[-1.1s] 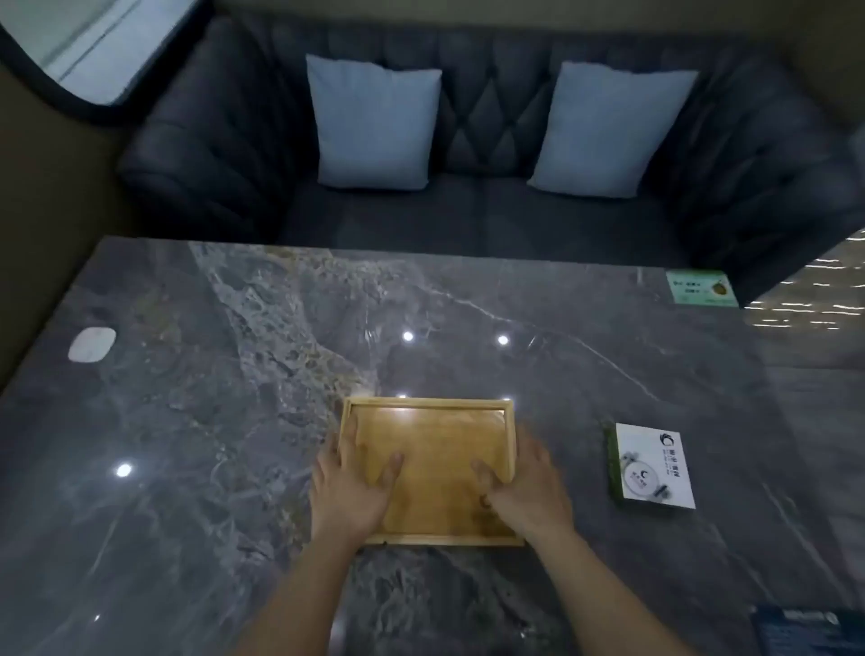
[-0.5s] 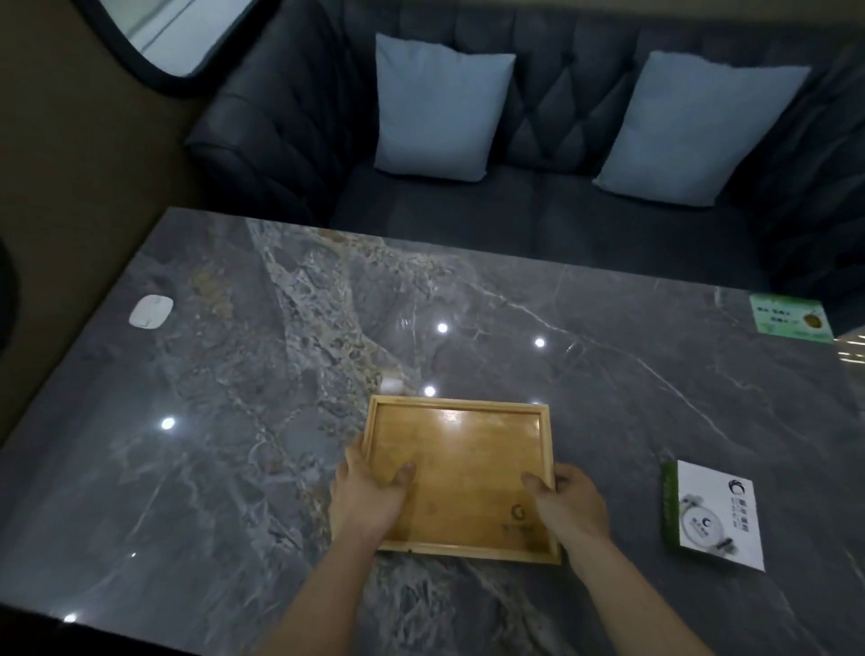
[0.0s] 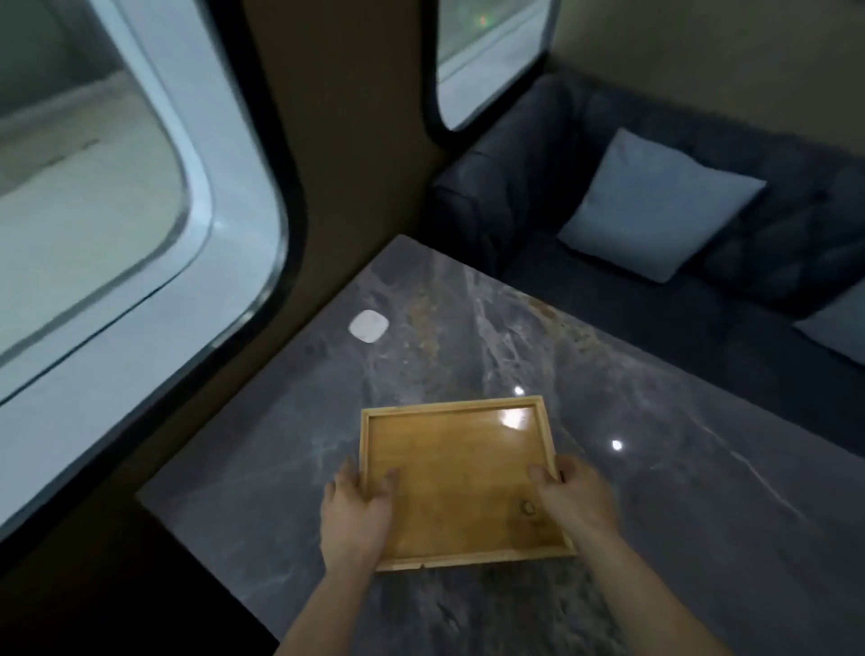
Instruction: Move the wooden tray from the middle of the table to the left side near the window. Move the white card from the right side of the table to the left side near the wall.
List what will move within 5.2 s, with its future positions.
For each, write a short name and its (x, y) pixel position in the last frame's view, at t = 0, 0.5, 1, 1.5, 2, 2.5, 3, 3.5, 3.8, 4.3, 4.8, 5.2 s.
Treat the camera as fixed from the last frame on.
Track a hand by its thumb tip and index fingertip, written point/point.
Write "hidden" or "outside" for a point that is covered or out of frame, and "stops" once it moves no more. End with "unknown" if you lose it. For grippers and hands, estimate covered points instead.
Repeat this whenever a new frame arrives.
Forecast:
wooden tray: (462, 482) (359, 398) (352, 373) (349, 359) (344, 363) (343, 363) (352, 354) stops
white printed card box: outside outside outside outside outside outside outside outside outside outside outside (702, 483)
left hand: (390, 466)/(346, 461) (297, 422)/(288, 426) (302, 388)/(280, 396) (355, 396)/(309, 359) (361, 404)/(307, 365) (362, 402)/(309, 363) (413, 356)/(383, 305) (802, 547)/(759, 443) outside outside outside (681, 486)/(641, 428)
right hand: (533, 466)/(540, 471) (385, 331)/(396, 329) (377, 313)/(393, 299) (391, 334)/(417, 307) (372, 359)/(410, 304) (370, 351)/(408, 303) (426, 336)/(462, 291) (856, 579)/outside outside outside outside (740, 527)/(743, 492)

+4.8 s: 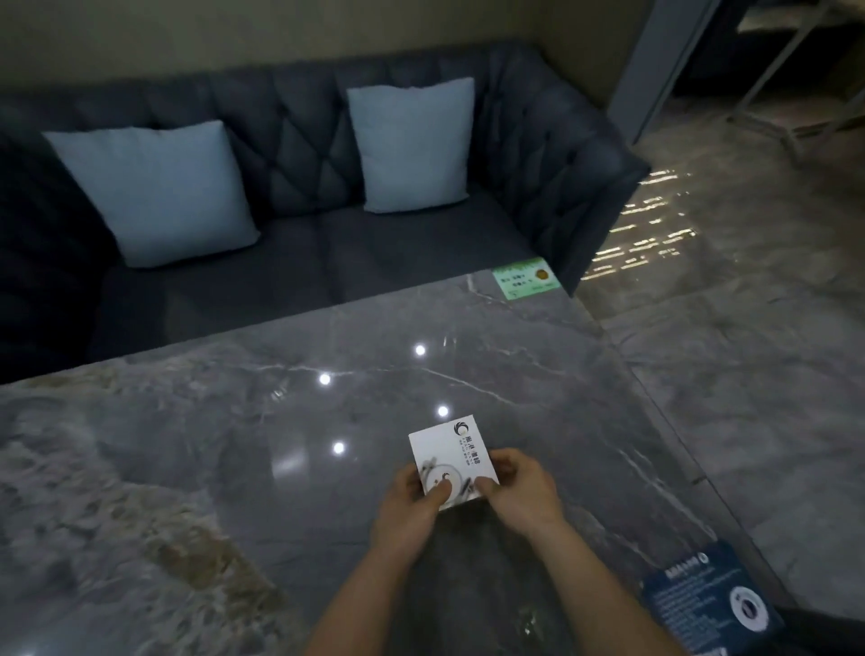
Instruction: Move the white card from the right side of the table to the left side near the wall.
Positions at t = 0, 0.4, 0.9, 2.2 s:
white printed card box: (453, 461) (155, 464) outside outside
left hand: (447, 491)/(433, 472) (137, 485)/(97, 459) outside outside
right hand: (478, 489)/(479, 466) (215, 467)/(192, 441) outside outside

